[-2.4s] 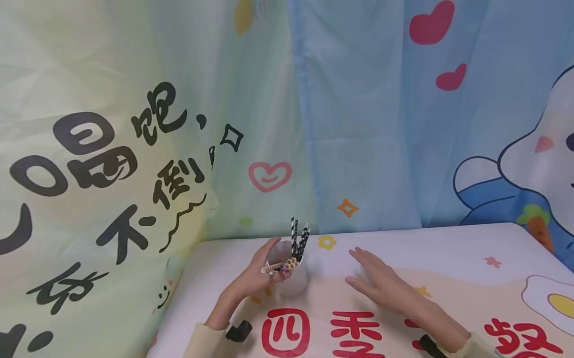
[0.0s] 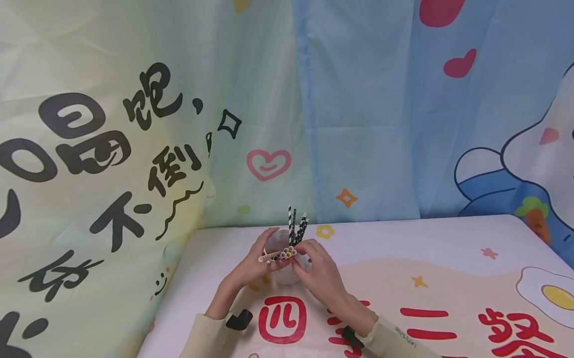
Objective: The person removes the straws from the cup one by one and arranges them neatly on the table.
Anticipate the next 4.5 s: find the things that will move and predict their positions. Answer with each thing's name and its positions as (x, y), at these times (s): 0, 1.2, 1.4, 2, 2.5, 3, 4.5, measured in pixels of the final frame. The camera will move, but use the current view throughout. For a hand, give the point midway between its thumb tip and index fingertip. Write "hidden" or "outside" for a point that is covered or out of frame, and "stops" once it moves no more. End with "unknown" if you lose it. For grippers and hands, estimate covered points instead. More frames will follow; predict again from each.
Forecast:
pink and white striped straw: (291, 253) (300, 247) (302, 246) (308, 243) (315, 241) (329, 236) (355, 233)
right hand: (297, 255) (307, 248) (311, 247) (320, 241) (326, 240) (336, 235) (346, 232)

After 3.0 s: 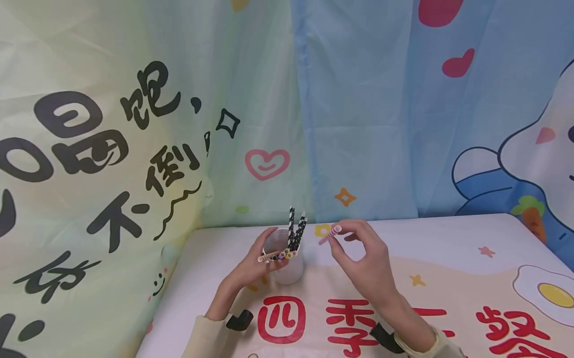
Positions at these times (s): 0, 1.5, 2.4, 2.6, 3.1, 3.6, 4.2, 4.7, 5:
pink and white striped straw: (329, 236) (354, 233) stops
right hand: (336, 235) (345, 231) (340, 234) (339, 235) (338, 234) (341, 230) (347, 226) (339, 234) (329, 241)

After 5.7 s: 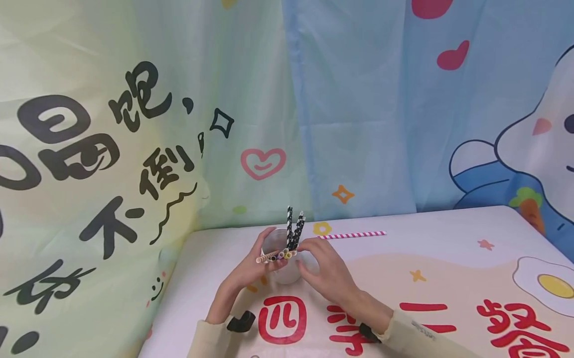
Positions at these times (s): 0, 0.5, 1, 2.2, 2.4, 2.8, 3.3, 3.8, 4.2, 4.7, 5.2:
red and white striped straw: hidden (291, 254) (292, 253) (307, 239) (312, 237) (323, 234) (338, 223) (345, 239) (355, 243) stops
right hand: (303, 255) (296, 255) (295, 255) (318, 236) (324, 234) (338, 231) (347, 228) (340, 239) (343, 244) stops

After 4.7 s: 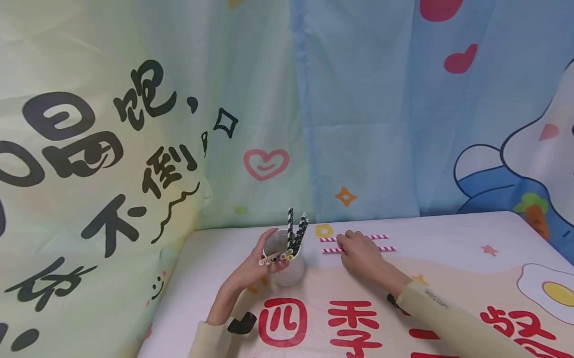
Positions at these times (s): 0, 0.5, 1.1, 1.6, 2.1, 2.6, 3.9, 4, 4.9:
yellow straw: (290, 257) (290, 257) (290, 257) (290, 257) (290, 257) (290, 257) (288, 257) (288, 257) (295, 246)
right hand: (345, 249) (343, 247) (343, 245) (343, 245) (344, 245) (330, 253) (294, 260) (294, 260) (301, 247)

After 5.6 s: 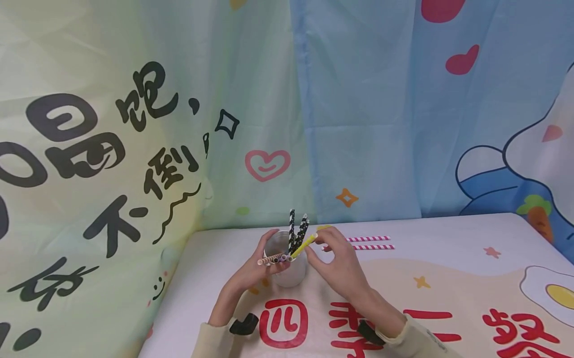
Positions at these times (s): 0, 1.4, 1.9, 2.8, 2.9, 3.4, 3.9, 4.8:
yellow straw: (304, 246) (334, 233) (337, 230) (348, 243) (350, 244) (357, 248) (360, 252) (360, 255)
right hand: (312, 243) (342, 229) (342, 231) (343, 242) (344, 243) (345, 247) (344, 249) (343, 255)

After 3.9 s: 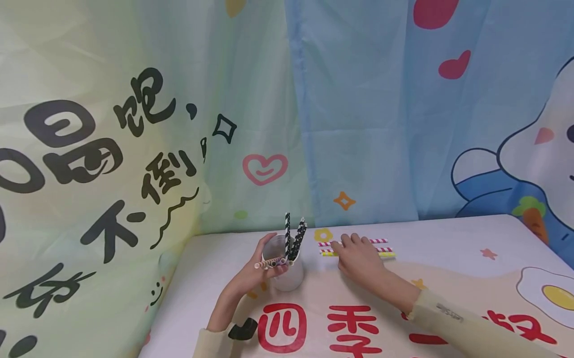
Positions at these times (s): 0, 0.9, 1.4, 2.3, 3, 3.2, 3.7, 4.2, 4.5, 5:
right hand: (341, 252) (341, 258) (340, 258) (336, 254) (328, 253) (323, 255) (312, 264) (299, 261) (295, 264) (293, 264)

